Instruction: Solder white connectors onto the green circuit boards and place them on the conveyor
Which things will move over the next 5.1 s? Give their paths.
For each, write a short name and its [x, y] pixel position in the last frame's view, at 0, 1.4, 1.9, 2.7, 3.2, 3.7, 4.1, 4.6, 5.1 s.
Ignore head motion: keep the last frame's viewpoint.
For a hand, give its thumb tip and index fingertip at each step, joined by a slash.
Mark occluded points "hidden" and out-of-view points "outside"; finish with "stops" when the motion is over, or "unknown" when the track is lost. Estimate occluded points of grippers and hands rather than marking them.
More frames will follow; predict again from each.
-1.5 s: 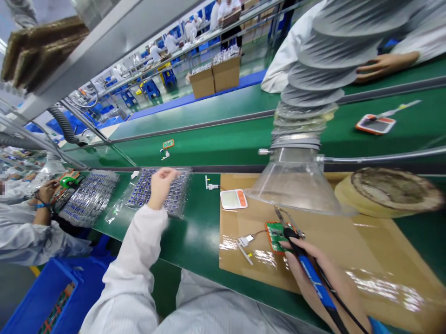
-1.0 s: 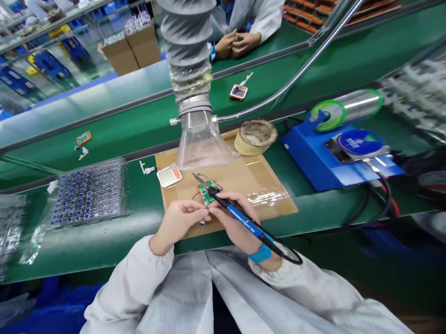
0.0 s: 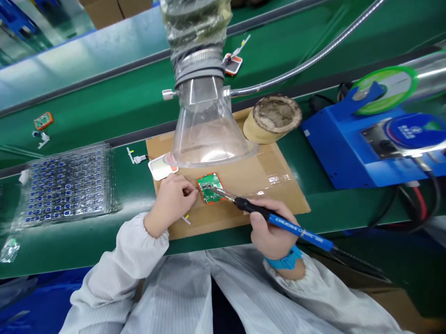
blue and black soldering iron: [273, 219] [254, 222] [254, 221] [269, 218] [276, 214] [299, 182] [299, 176] [312, 173] [310, 216]
green circuit board in orange case: [210, 187] [215, 191] [214, 191] [211, 191] [206, 190] [171, 199] [104, 122] [76, 108] [76, 108]
green circuit board in orange case: [232, 64] [232, 64] [232, 64] [232, 64] [232, 64] [232, 64] [232, 64] [156, 40] [139, 208]
left hand: [194, 190]/[193, 198] [193, 192]/[192, 199] [193, 192]/[193, 200] [192, 192]/[193, 199] [192, 192]/[192, 199] [171, 187]/[161, 193] [94, 106]/[89, 103] [133, 85]/[129, 91] [129, 192]/[132, 204]
right hand: [245, 209]/[247, 202] [232, 211]/[232, 206] [232, 210]/[233, 206] [243, 208]/[245, 201] [250, 204]/[253, 197] [277, 170]/[286, 158] [276, 163]/[285, 152] [288, 158]/[300, 146] [285, 201]/[294, 193]

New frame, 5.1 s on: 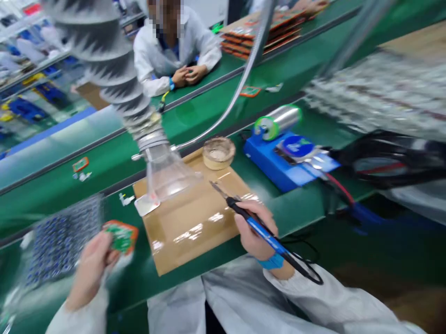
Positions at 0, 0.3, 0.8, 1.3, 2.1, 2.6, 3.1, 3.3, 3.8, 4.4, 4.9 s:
blue and black soldering iron: [253, 223] [209, 237] [189, 245] [191, 243] [193, 235] [195, 234] [222, 232] [219, 240] [213, 243] [211, 247] [222, 239]
green circuit board in orange case: [121, 238] [180, 232] [176, 232] [179, 230] [178, 222] [182, 223] [193, 223] [193, 224] [196, 225] stops
small blue wired component: hidden hidden hidden hidden [172, 253] [168, 244] [165, 238] stops
left hand: [121, 231]/[125, 243] [168, 225]/[168, 220] [65, 248]/[72, 244] [60, 248]/[63, 250] [175, 240]/[175, 240] [178, 241]/[179, 244] [170, 234]/[172, 239] stops
right hand: [237, 214]/[237, 207] [194, 234]/[192, 221] [180, 249]/[175, 229] [182, 244]/[175, 228] [175, 238]/[178, 224] [176, 235]/[179, 226] [204, 231]/[203, 224] [203, 239]/[202, 236] [197, 240]/[197, 239] [197, 244]/[194, 240] [205, 238]/[205, 233]

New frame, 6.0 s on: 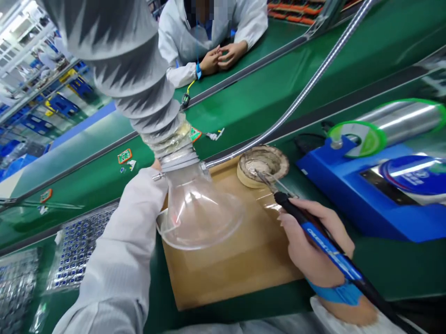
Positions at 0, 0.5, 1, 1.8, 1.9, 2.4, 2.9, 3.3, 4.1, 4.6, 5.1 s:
blue and black soldering iron: [312, 232] [319, 242] [256, 296] [218, 313] [217, 300] [224, 293] [224, 296] [222, 292] [221, 288] [221, 287] [234, 282]
green circuit board in orange case: [194, 135] [192, 199] [188, 282] [196, 275] [196, 271] [199, 262] [194, 266] [193, 267] [192, 268] [192, 269] [197, 267]
small blue wired component: hidden hidden hidden hidden hidden [115, 263] hidden hidden hidden hidden [178, 280]
right hand: [281, 214]/[287, 203] [282, 222]/[292, 209] [233, 283]/[231, 265] [207, 301]/[194, 285] [207, 294]/[196, 278] [212, 283]/[204, 267] [201, 290]/[204, 271] [197, 285]/[202, 270] [196, 283]/[202, 267] [199, 282]/[201, 267] [208, 271]/[213, 260]

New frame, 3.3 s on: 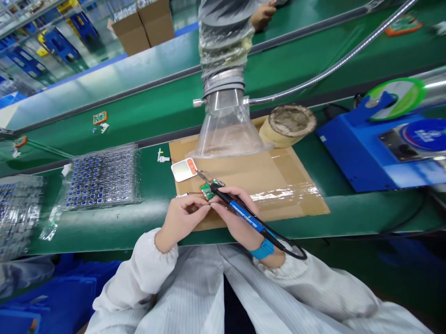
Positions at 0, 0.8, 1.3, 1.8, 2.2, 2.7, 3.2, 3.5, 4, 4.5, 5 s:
blue and black soldering iron: [236, 207] [236, 203] [237, 203] [247, 202] [272, 214] [256, 217] [255, 218] [255, 218] [256, 218] [268, 215] [271, 216]
green circuit board in orange case: [210, 190] [210, 189] [212, 188] [215, 190] [214, 191] [213, 190] [213, 190] [213, 190] [214, 190] [214, 190] [199, 194]
small blue wired component: hidden hidden hidden [189, 206] [191, 196] [192, 195] [193, 195] [193, 195] [193, 194] hidden hidden
left hand: [210, 207]/[210, 210] [211, 206]/[211, 209] [211, 206]/[209, 212] [202, 201]/[203, 208] [199, 196]/[199, 202] [199, 197]/[200, 203] [200, 197]/[200, 203] [199, 197]/[200, 203] [199, 197]/[200, 203] [199, 197]/[198, 203] [188, 193]/[182, 197]
right hand: [213, 202]/[219, 193] [213, 200]/[220, 190] [215, 201]/[220, 189] [223, 195]/[230, 187] [246, 206]/[245, 201] [234, 209]/[235, 206] [233, 211]/[235, 209] [233, 210]/[234, 209] [235, 210]/[237, 209] [244, 208]/[245, 203] [246, 207]/[247, 202]

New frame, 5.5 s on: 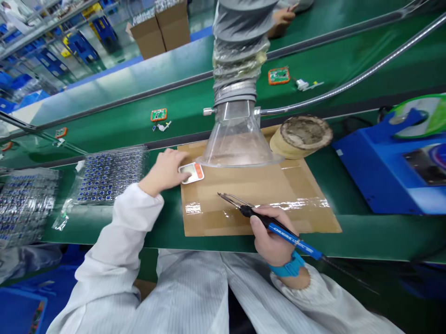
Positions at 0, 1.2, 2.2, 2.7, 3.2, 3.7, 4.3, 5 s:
blue and black soldering iron: [275, 228] [235, 219] [240, 219] [242, 214] [255, 215] [253, 228] [247, 230] [249, 230]
green circuit board in orange case: [192, 173] [213, 199] [210, 196] [212, 196] [215, 196] stops
small blue wired component: hidden hidden [201, 222] [193, 210] [188, 200] hidden hidden hidden
left hand: [185, 166]/[185, 153] [105, 192]/[108, 192] [211, 214]/[206, 217] [215, 213]/[212, 215] [200, 200]/[199, 205] stops
right hand: [250, 216]/[251, 212] [219, 213]/[221, 198] [217, 212]/[224, 201] [215, 210]/[225, 199] [230, 206]/[237, 197] [232, 218]/[231, 212] [227, 219]/[226, 213] [228, 219]/[228, 213]

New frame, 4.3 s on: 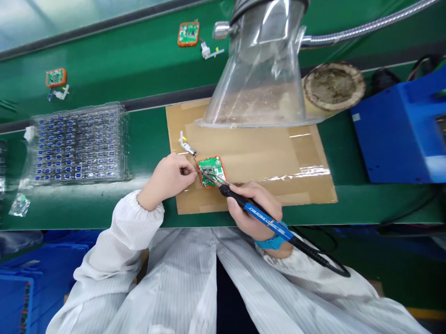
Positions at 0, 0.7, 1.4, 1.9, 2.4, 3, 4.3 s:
blue and black soldering iron: [252, 209] [254, 209] [260, 208] [308, 199] [297, 202] [294, 203] [298, 193]
green circuit board in orange case: [212, 172] [212, 171] [211, 172] [211, 172] [156, 73] [159, 65] [159, 65]
green circuit board in orange case: [189, 34] [189, 34] [189, 34] [189, 34] [189, 34] [133, 51] [210, 172]
small blue wired component: hidden hidden hidden [184, 178] [168, 118] [148, 42] [148, 42]
left hand: [191, 174]/[191, 181] [192, 174]/[192, 181] [192, 175]/[193, 181] [190, 177]/[189, 181] [147, 44]/[147, 53] [133, 83]/[130, 83] [215, 202]/[197, 185]
right hand: [228, 197]/[228, 192] [228, 197]/[230, 191] [234, 197]/[235, 191] [275, 184]/[277, 178] [266, 189]/[272, 182] [264, 189]/[270, 183] [270, 179]/[274, 174]

